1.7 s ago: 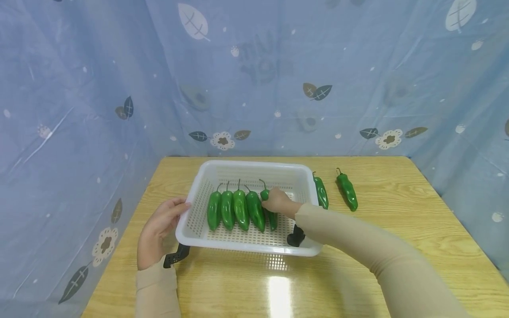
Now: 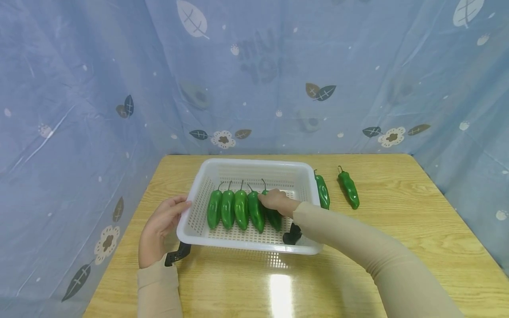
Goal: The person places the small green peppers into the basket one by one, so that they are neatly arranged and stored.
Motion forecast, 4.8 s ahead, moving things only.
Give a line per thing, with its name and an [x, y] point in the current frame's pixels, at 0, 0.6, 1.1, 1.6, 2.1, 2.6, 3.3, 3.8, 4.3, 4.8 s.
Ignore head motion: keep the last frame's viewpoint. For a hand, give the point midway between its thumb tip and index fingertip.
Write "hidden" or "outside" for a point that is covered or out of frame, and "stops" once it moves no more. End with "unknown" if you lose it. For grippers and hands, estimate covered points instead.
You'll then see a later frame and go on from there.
right hand: [266, 200] [268, 196] [275, 181] [292, 158] [333, 149] [355, 169] [354, 180] [350, 182] [351, 183] [355, 180]

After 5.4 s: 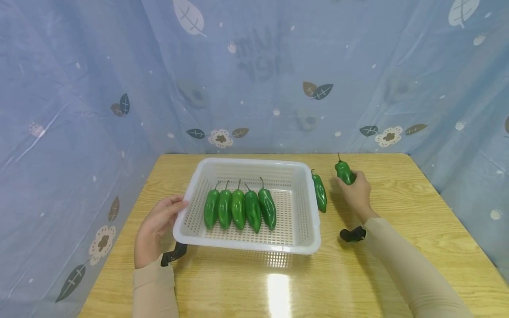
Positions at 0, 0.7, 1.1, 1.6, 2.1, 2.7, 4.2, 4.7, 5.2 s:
small green pepper: [347, 178] [343, 166] [332, 158] [307, 159] [287, 177] [284, 193] [280, 211] stops
right hand: [348, 175] [344, 161] [331, 154] [307, 154] [286, 172] [288, 182] [278, 205] stops

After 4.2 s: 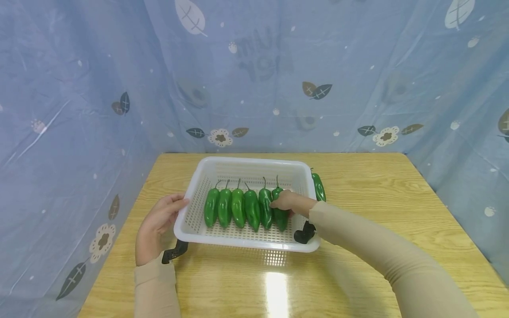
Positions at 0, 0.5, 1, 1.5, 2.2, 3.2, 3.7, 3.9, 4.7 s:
right hand: [278, 203] [276, 205] [275, 205] [275, 204] [277, 195] [294, 167] [311, 158] [319, 158] [331, 177]

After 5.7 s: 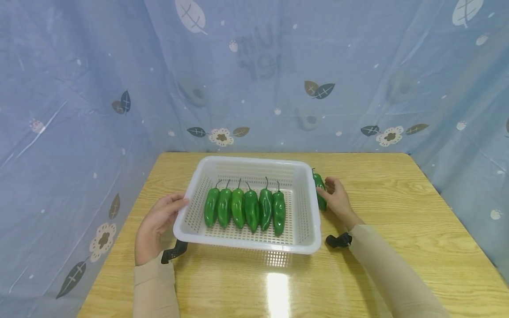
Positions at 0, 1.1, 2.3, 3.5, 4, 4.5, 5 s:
small green pepper: [321, 191] [321, 189] [325, 187] [333, 179] [336, 169] [328, 157] [304, 162]
right hand: [324, 183] [320, 183] [325, 183] [331, 176] [337, 165] [327, 156] [306, 159]

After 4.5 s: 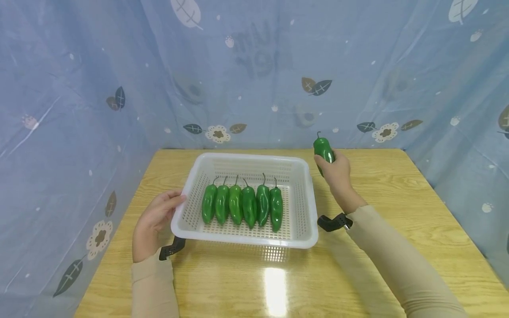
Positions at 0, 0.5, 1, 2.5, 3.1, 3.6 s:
small green pepper: [325, 155] [303, 159] [291, 170] [288, 201] [289, 203] [289, 205]
right hand: [323, 152] [303, 156] [291, 166] [284, 203] stops

